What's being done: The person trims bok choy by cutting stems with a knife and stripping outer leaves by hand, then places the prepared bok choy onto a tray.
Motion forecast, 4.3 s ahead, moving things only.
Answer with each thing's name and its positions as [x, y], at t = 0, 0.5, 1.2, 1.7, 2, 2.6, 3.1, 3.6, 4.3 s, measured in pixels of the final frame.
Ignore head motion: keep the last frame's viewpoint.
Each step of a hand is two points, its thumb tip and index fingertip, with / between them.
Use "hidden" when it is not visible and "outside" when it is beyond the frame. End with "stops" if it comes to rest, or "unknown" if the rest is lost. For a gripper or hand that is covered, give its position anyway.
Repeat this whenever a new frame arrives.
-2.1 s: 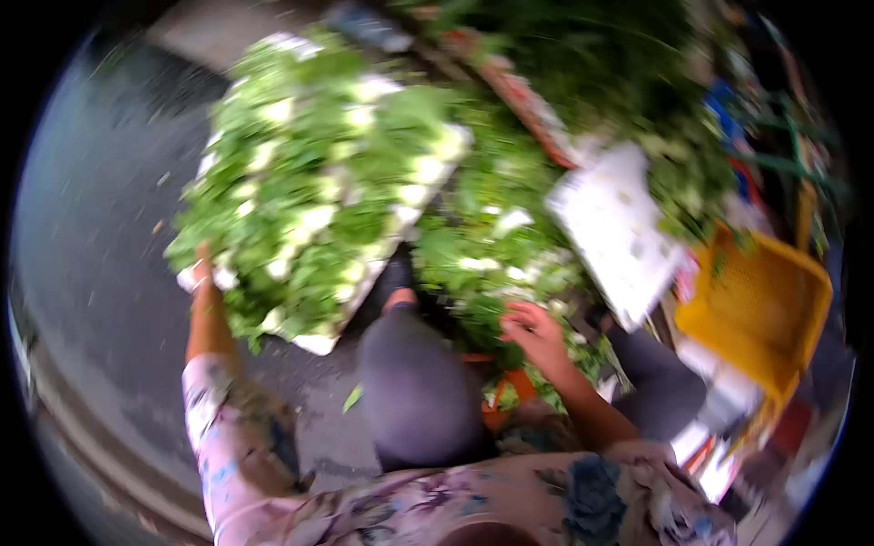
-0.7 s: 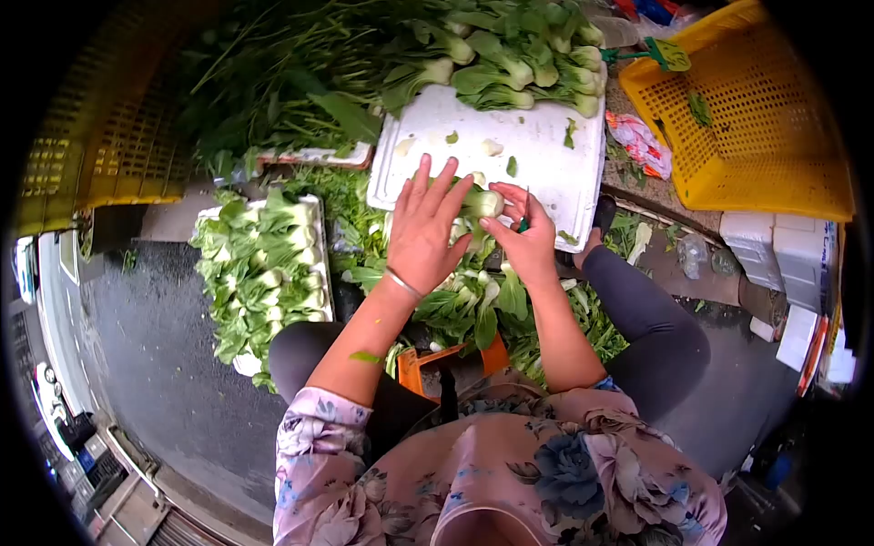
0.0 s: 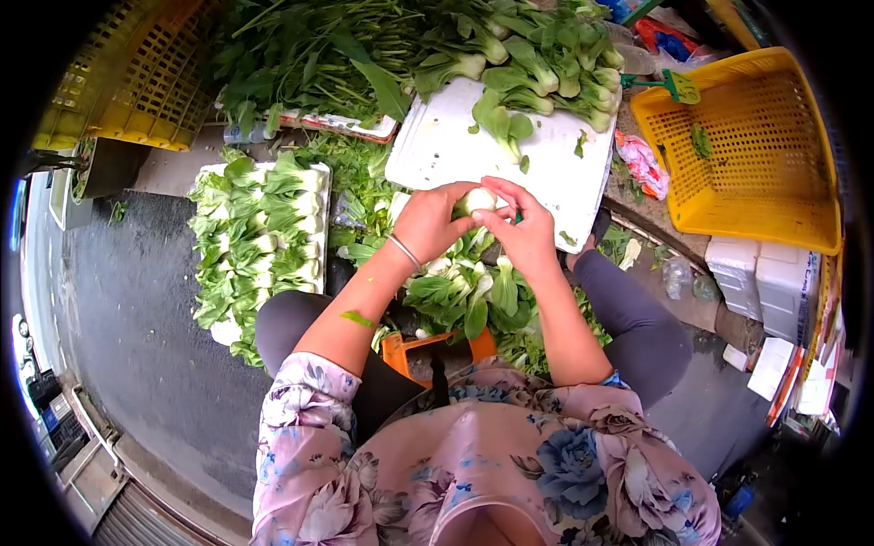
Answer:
small knife with green handle: [518, 216] [468, 221] [478, 216] [481, 219] [482, 219] [492, 270] [511, 177] [471, 213] hidden
bok choy head: [474, 202] [464, 215] [441, 243] [435, 234] [445, 232] [425, 244] [407, 185] [426, 199] [410, 197]
small bok choy head: [503, 126] [503, 126] [503, 126] [503, 126] [503, 126] [503, 126] [461, 145] [449, 202] [441, 185]
left hand: [474, 234]/[474, 187] [466, 237]/[461, 208] [446, 220]/[456, 231] [447, 252]/[421, 227] [452, 244]/[440, 231] [415, 261]/[416, 236] [425, 203]/[409, 184] [449, 222]/[435, 192] [433, 208]/[423, 184]
right hand: [478, 215]/[490, 181] [473, 229]/[475, 201] [464, 227]/[458, 218] [454, 240]/[460, 225] [459, 230]/[459, 222] [489, 282]/[474, 272] [495, 161]/[501, 156] [472, 214]/[466, 198] [471, 228]/[465, 232]

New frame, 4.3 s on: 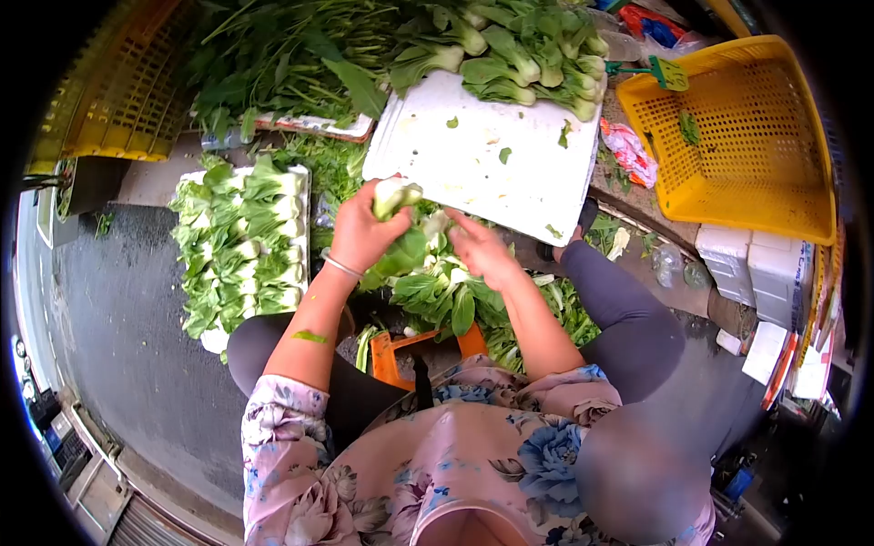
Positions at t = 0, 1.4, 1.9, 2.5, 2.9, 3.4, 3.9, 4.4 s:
small knife with green handle: hidden [473, 208] [440, 241] [444, 255] [446, 271] [456, 257] [465, 245] [463, 244]
bok choy head: [386, 199] [380, 205] [375, 220] [382, 237] [377, 247] [387, 252] [395, 226] [414, 239]
small bok choy head: [407, 197] [398, 220] [387, 243] [389, 262] [376, 275] [388, 282] [412, 244] [427, 260]
bok choy head: [500, 85] [423, 201] [419, 233] [420, 261] [412, 288] [418, 289] [432, 235] [443, 246]
left hand: [409, 210]/[398, 186] [418, 233]/[401, 212] [414, 261]/[396, 234] [409, 284]/[395, 254] [393, 307]/[390, 274] [400, 315]/[404, 278] [427, 262]/[418, 235] [440, 280]/[436, 242]
right hand: [451, 228]/[446, 231] [441, 213]/[443, 181] [438, 253]/[432, 209] [444, 260]/[433, 238] [444, 284]/[432, 258] [444, 283]/[426, 265] [443, 251]/[446, 255] [439, 241]/[438, 250]

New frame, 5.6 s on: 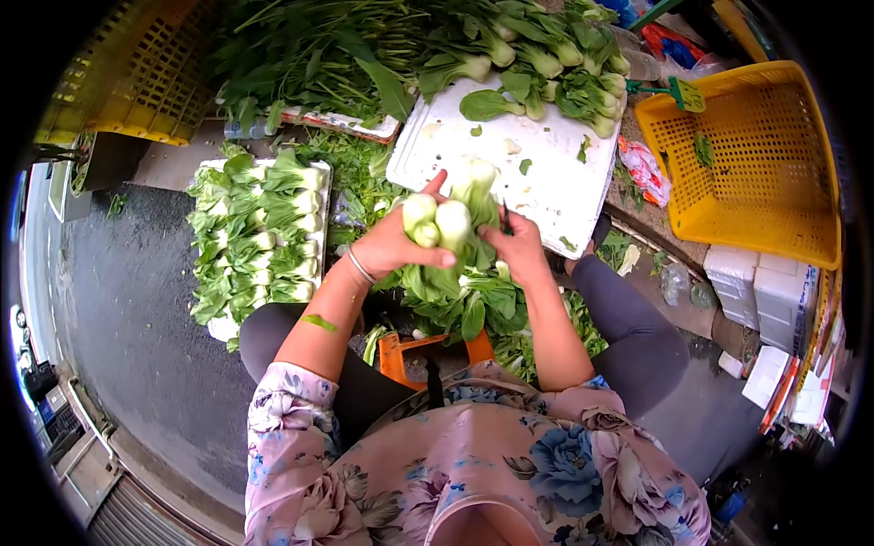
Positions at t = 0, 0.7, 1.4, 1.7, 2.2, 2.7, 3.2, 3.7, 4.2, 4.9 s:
small knife with green handle: [504, 221] [458, 217] [477, 218] [488, 237] [461, 231] [456, 228] hidden hidden hidden [554, 140]
bok choy head: [418, 210] [438, 261] [438, 276] [440, 288] [433, 283] [390, 251] [336, 255] hidden hidden hidden
small bok choy head: [426, 235] hidden hidden hidden [436, 301] [400, 262] [346, 276] hidden hidden hidden
bok choy head: [452, 225] [462, 254] [465, 269] [459, 286] [452, 292] [417, 267] [361, 268] hidden hidden hidden
bok choy head: [472, 195] [442, 211] [449, 227] [439, 248] [422, 256] [415, 259] [323, 241] [264, 189] [268, 192] [276, 173]
left hand: [453, 251]/[451, 193] [428, 257]/[451, 232] [443, 274]/[462, 248] [439, 295]/[455, 271] [428, 305]/[445, 279] [414, 300]/[429, 263] [343, 298]/[350, 261] [260, 217]/[268, 211] [263, 236]/[282, 205] [286, 248]/[279, 188]
right hand: [479, 232]/[481, 211] [459, 225]/[470, 193] [482, 231]/[468, 214] [468, 247]/[465, 222] [446, 245]/[453, 244] [444, 240]/[445, 250] [491, 322]/[504, 286] [461, 314]/[468, 283] [453, 302]/[459, 274] [550, 118]/[539, 129]

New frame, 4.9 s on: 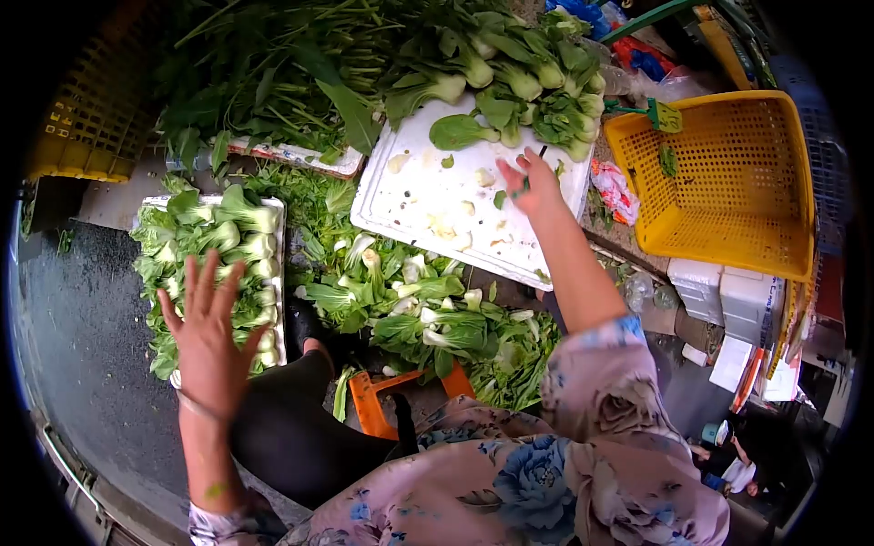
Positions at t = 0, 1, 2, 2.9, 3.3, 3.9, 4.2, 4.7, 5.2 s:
small knife with green handle: [533, 171] [460, 287] [494, 199] [465, 250] [448, 122] [488, 193] [483, 220] [472, 282] [485, 269]
bok choy head: [553, 126] [407, 247] [377, 267] [388, 265] [383, 271] [383, 245] [398, 254] [398, 256] [377, 253]
small bok choy head: [462, 132] [462, 132] [462, 132] [423, 272] [399, 265] [404, 241] hidden hidden hidden
bok choy head: [430, 91] [430, 91] [430, 91] [430, 91] [430, 92] [441, 191] [455, 267] [444, 290] [450, 289]
left hand: [253, 329]/[236, 261] [426, 297]/[421, 268] [417, 291]/[395, 276] [422, 296]/[408, 279] [397, 282]/[382, 264] [407, 263]/[397, 227] [439, 311]/[425, 267] [427, 315]/[413, 294] [426, 319]/[422, 271]
right hand: [530, 147]/[515, 158] [465, 306]/[457, 263] [492, 154]/[485, 166] [443, 278]/[431, 252] [452, 83]/[445, 90] [458, 195]/[467, 166] [450, 292]/[456, 236] [453, 290]/[466, 260] [478, 285]/[479, 268]

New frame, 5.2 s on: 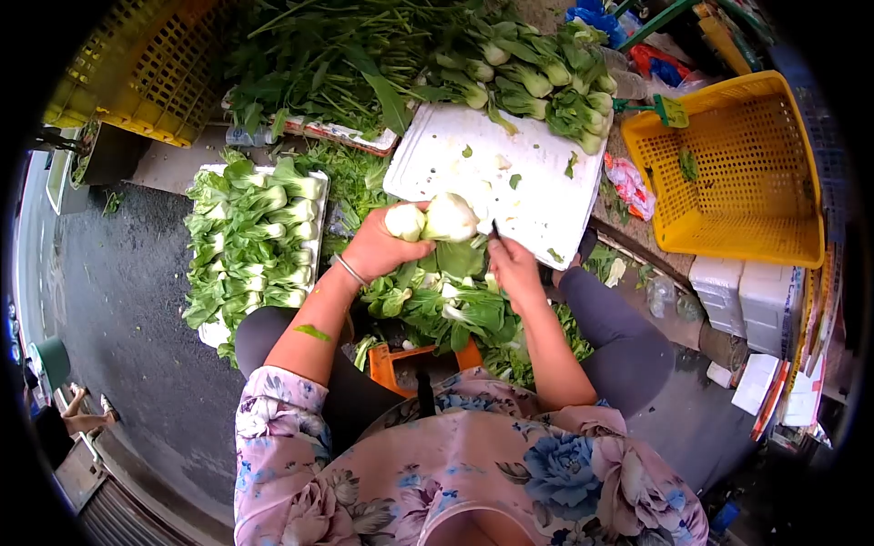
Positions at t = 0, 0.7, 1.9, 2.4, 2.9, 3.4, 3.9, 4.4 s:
small knife with green handle: [494, 232] [438, 207] [465, 257] hidden hidden hidden hidden hidden
bok choy head: [404, 221] [402, 222] [405, 246] [391, 219] [387, 248] [330, 238] hidden hidden
bok choy head: [451, 221] [442, 202] [446, 269] [445, 242] [423, 257] [307, 251] [248, 287] [258, 256]
left hand: [431, 249]/[432, 212] [419, 226]/[416, 192] [423, 287]/[434, 256] [419, 217]/[429, 220] [423, 239]/[440, 243] [337, 292]/[348, 206] [251, 289]/[257, 258] [266, 281]/[248, 239]
right hand: [486, 244]/[490, 233] [436, 219]/[467, 194] [469, 266]/[450, 235] [476, 215]/[482, 195] [446, 224]/[445, 209] [535, 284]/[536, 241] [493, 304]/[499, 282] [537, 123]/[542, 117]

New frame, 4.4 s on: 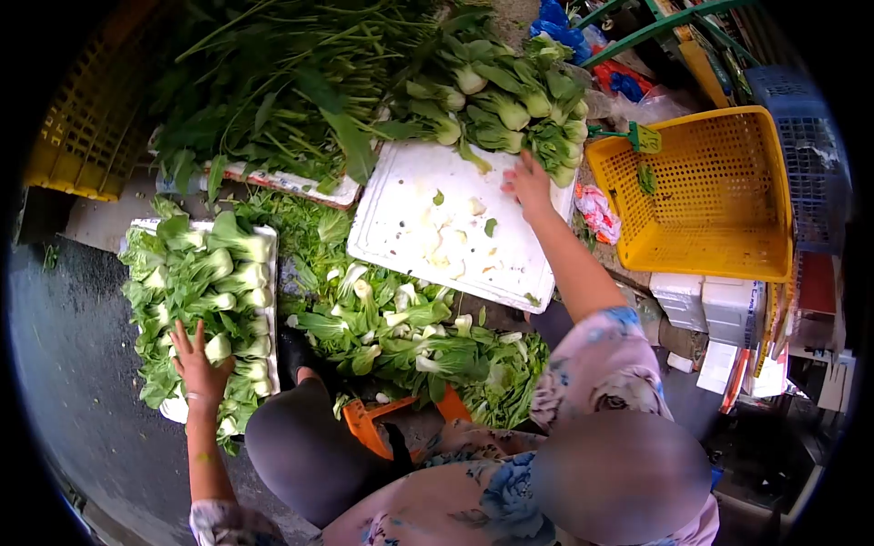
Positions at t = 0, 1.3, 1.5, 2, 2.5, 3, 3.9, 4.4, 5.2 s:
small knife with green handle: hidden [539, 296] [524, 317] [498, 332] [496, 294] [486, 330] [484, 310] [522, 325] hidden
bok choy head: [500, 136] [433, 272] [432, 275] [432, 277] [439, 314] [425, 307] [427, 312] [425, 344] [425, 307]
left hand: [227, 366]/[198, 321] [496, 340]/[480, 290] [490, 336]/[480, 291] [474, 324]/[470, 289] [481, 355]/[483, 318] [467, 342]/[466, 305] [480, 349]/[455, 304] [476, 374]/[481, 338] [477, 326]/[474, 291]
right hand: [516, 162]/[519, 153] [527, 316]/[515, 298] [533, 339]/[521, 290] [497, 342]/[501, 286] [509, 317]/[492, 293] [497, 345]/[483, 302] [472, 329]/[472, 308] [511, 349]/[490, 336] [491, 318]/[481, 300]

